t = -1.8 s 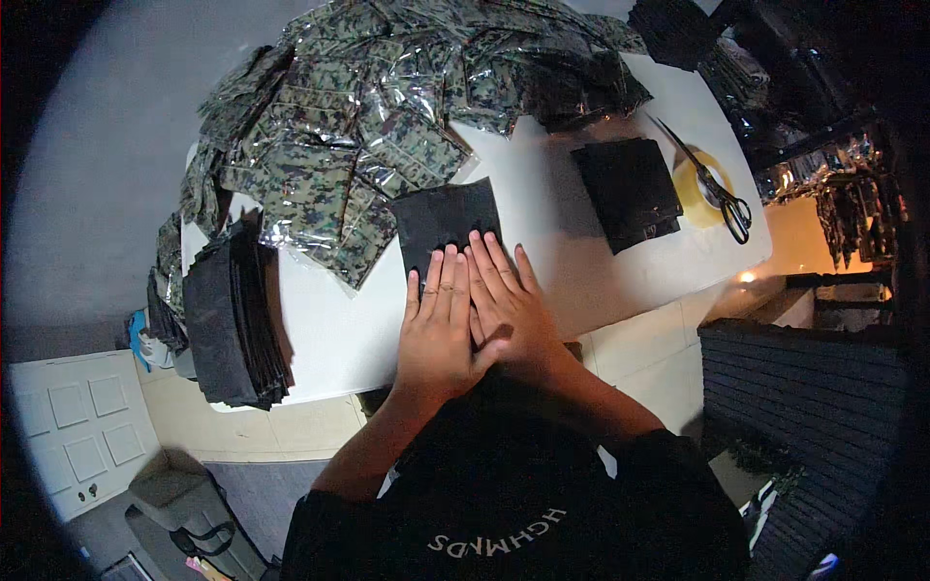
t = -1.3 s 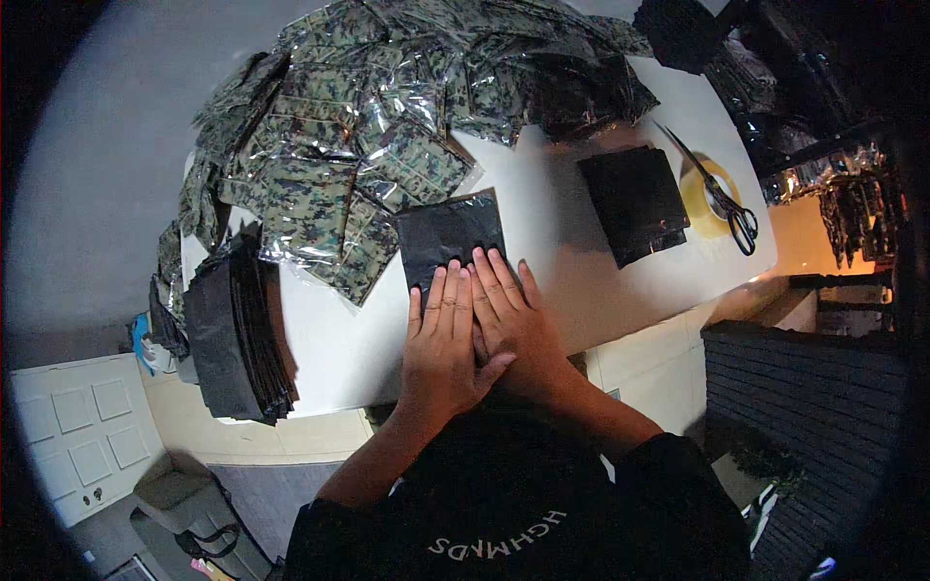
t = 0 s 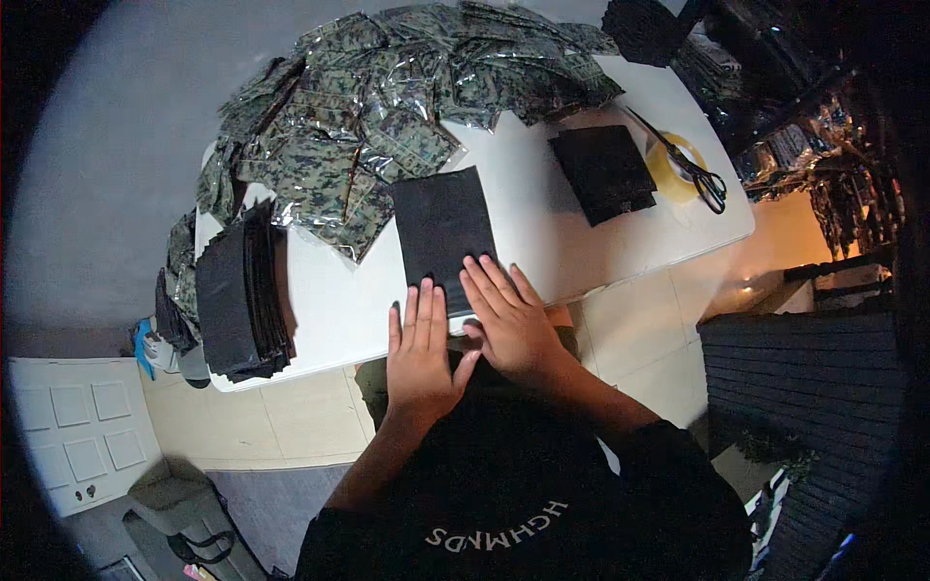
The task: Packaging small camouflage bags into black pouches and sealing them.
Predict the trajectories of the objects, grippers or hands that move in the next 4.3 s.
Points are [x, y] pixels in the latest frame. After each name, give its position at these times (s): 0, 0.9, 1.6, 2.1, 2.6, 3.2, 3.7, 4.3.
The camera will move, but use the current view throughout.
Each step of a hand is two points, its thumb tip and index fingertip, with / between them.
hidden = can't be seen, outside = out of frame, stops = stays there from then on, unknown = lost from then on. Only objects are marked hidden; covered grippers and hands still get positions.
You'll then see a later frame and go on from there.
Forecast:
black plastic pouch: [445, 241] [446, 226] [446, 239] [447, 242] [462, 235] [463, 257] [457, 275] [460, 274]
left hand: [470, 349]/[435, 288] [479, 275]/[441, 219] [429, 286]/[399, 231] [433, 308]/[393, 261] [413, 235]/[402, 218] [407, 320]/[420, 296] [464, 256]/[428, 207] [473, 265]/[431, 209]
right hand: [468, 328]/[467, 275] [456, 267]/[454, 219] [475, 266]/[485, 212] [475, 286]/[493, 227] [485, 220]/[509, 184] [526, 276]/[515, 267] [447, 240]/[442, 196] [449, 255]/[449, 205]

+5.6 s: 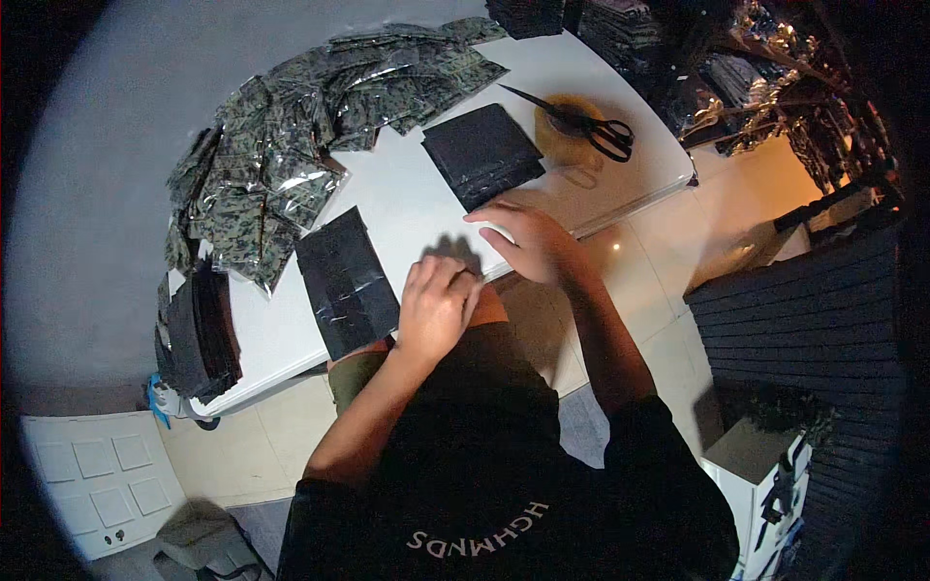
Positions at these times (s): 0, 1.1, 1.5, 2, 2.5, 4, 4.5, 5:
black plastic pouch: [346, 285] [359, 286] [353, 286] [358, 285] [342, 261] stops
left hand: [477, 288]/[470, 277] [367, 272]/[333, 218] [366, 275]/[330, 220] [344, 353]/[333, 296] [315, 293]/[289, 258] [315, 271]/[297, 237] stops
right hand: [487, 231]/[473, 216] [351, 268]/[343, 227] [362, 280]/[346, 241] [419, 327]/[382, 301] [384, 269]/[398, 268] [375, 241]/[381, 237] stops

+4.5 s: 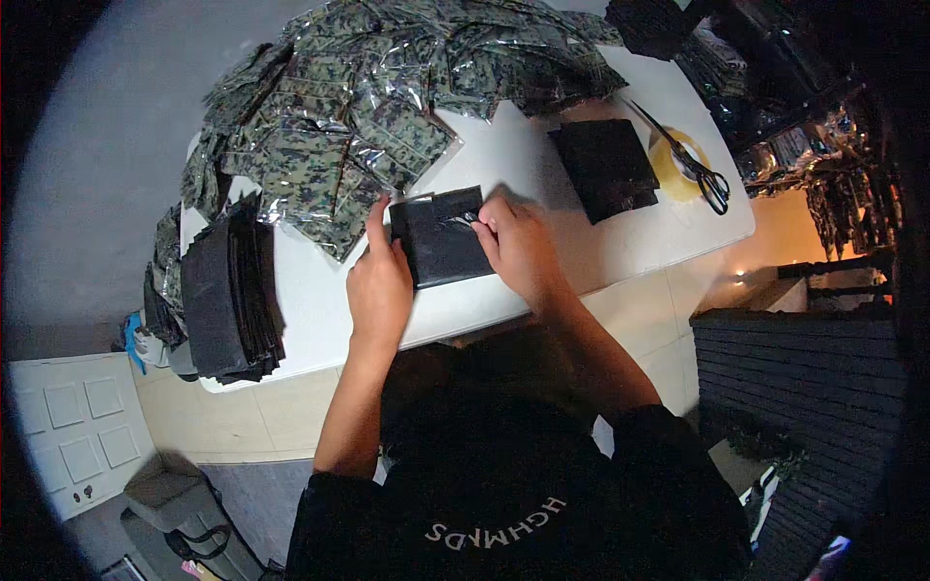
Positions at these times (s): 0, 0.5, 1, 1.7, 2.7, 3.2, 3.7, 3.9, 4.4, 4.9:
left hand: [395, 247]/[379, 200] [395, 245]/[377, 203] [394, 248]/[372, 206] [472, 287]/[436, 232] [455, 298]/[433, 242] [514, 318]/[479, 248] [457, 322]/[405, 263] [479, 288]/[439, 218] [483, 283]/[440, 217] [452, 281]/[406, 221]
right hand: [476, 225]/[488, 219] [477, 223]/[488, 217] [478, 227]/[488, 221] [478, 225]/[488, 218] [458, 299]/[470, 240] [469, 298]/[478, 241] [467, 300]/[479, 238] [469, 299]/[477, 238] [458, 290]/[456, 228] [451, 287]/[468, 219]

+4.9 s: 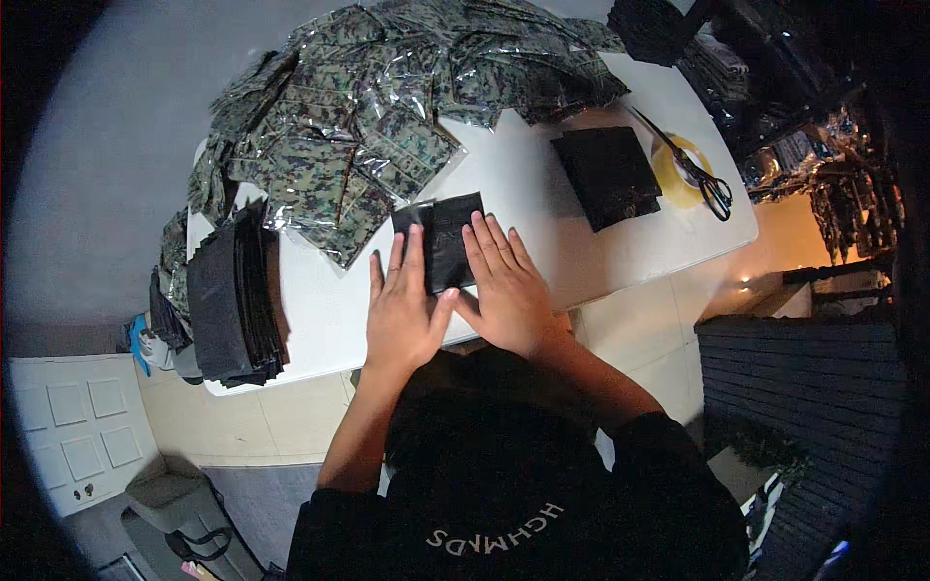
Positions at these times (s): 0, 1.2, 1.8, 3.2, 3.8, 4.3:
left hand: [455, 289]/[411, 229] [383, 251]/[426, 230] [383, 248]/[432, 230] [393, 239]/[378, 231] [462, 262]/[442, 225] [448, 266]/[441, 227]
right hand: [454, 295]/[472, 228] [450, 293]/[473, 226] [454, 294]/[472, 226] [445, 293]/[464, 228] [458, 290]/[454, 241] [453, 291]/[465, 241]

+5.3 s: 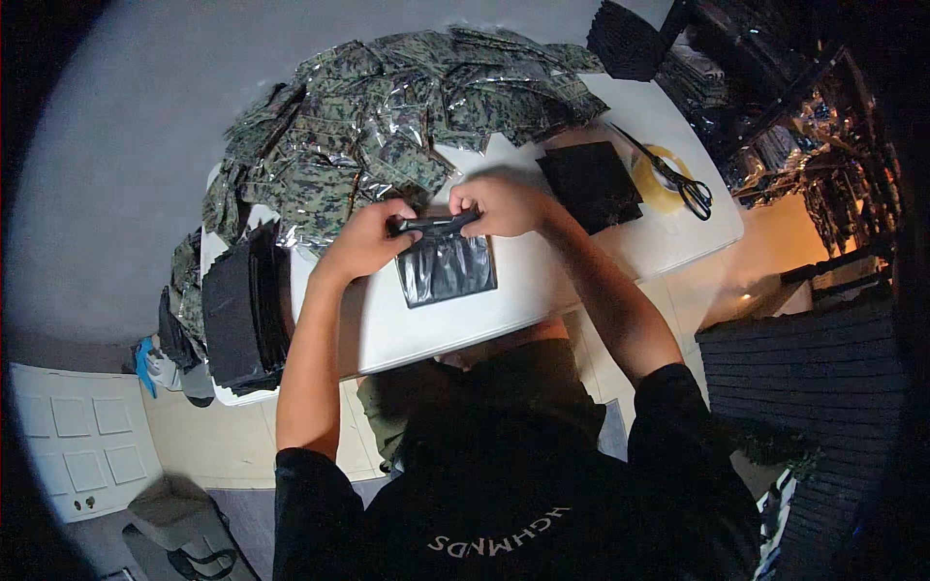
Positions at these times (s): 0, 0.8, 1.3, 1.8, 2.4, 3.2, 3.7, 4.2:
black plastic pouch: [443, 261] [448, 273] [447, 275] [453, 277] [456, 262] [520, 233] [595, 168] [581, 186]
left hand: [411, 239]/[409, 225] [468, 286]/[444, 243] [478, 294]/[443, 241] [439, 271]/[429, 237] [408, 226]/[411, 225] [479, 232]/[469, 245] [552, 152]/[551, 160] [537, 178]/[533, 176]
right hand: [469, 242]/[460, 222] [467, 285]/[459, 240] [454, 294]/[457, 241] [465, 295]/[474, 242] [484, 230]/[488, 236] [553, 186]/[552, 188] [630, 176]/[635, 161] [610, 186]/[614, 164]

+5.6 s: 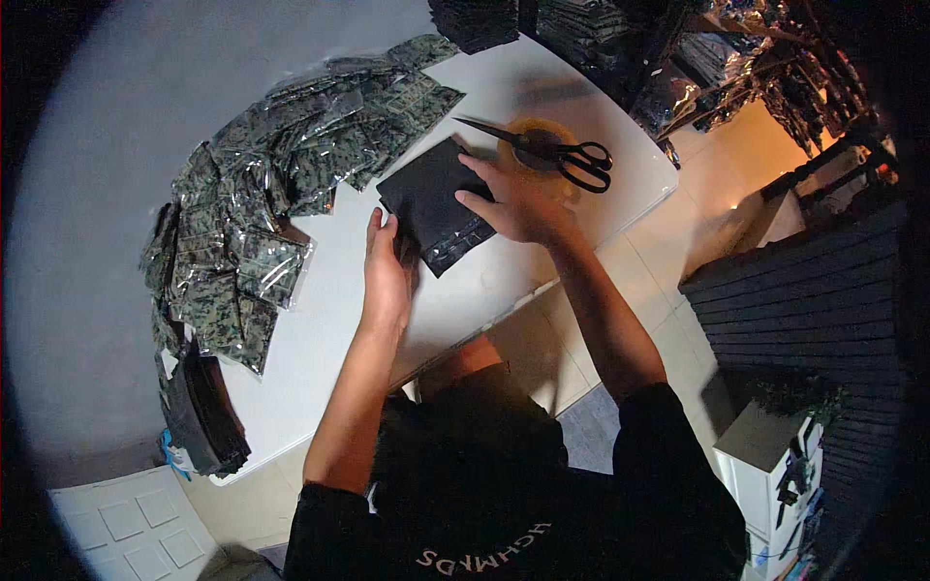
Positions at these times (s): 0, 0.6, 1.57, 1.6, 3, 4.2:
small camouflage bag in clear wrap: [270, 264] [270, 264] [270, 264] [270, 264] [307, 291] [309, 357]
left hand: [385, 215]/[388, 203] [413, 191]/[388, 156] [421, 203]/[392, 167] [408, 208]/[382, 171] [299, 368]/[310, 375] [305, 371]/[281, 352]
right hand: [457, 197]/[463, 156] [430, 181]/[430, 135] [441, 192]/[422, 157] [443, 194]/[419, 160] [324, 270]/[334, 247] [340, 359]/[334, 296]

